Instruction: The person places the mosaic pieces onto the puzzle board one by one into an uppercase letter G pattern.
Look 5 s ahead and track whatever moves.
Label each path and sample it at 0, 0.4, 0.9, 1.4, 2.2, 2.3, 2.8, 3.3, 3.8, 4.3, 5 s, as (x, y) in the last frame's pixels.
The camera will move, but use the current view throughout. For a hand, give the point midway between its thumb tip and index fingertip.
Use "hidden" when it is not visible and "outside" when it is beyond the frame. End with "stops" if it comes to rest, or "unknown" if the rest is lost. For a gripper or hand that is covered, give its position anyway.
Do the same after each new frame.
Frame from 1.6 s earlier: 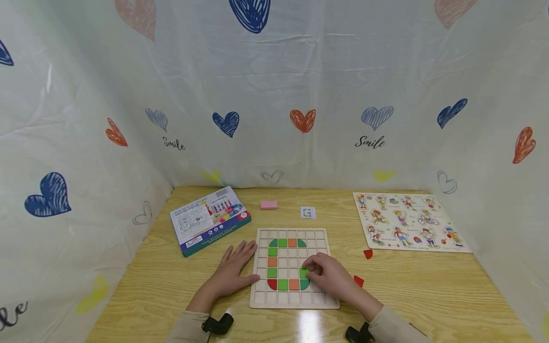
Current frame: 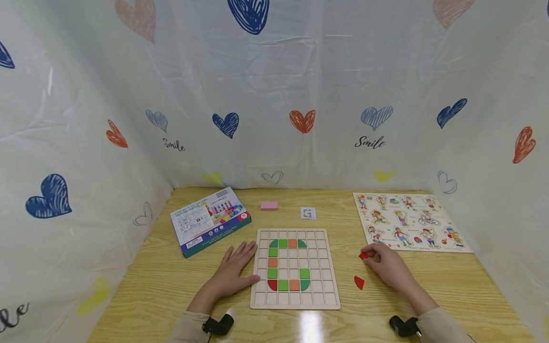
red quarter-circle mosaic piece: (364, 255) (363, 256) (360, 257) (343, 255) (306, 261) stops
right hand: (363, 259) (360, 259) (359, 261) (341, 258) (302, 262) (300, 261) (298, 265) (300, 265) (324, 263) (351, 272) (356, 286)

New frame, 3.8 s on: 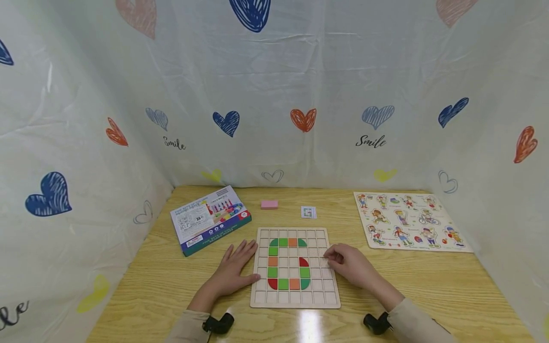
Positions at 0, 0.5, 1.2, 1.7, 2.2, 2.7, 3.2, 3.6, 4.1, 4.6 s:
red quarter-circle mosaic piece: (359, 281) (359, 281) (360, 278) (360, 274) (355, 268) (341, 261) (318, 260) (300, 259) (293, 262) hidden
right hand: (325, 262) (352, 271) (356, 285) (356, 280) (352, 273) (339, 262) (316, 261) (298, 260) (288, 265) unknown

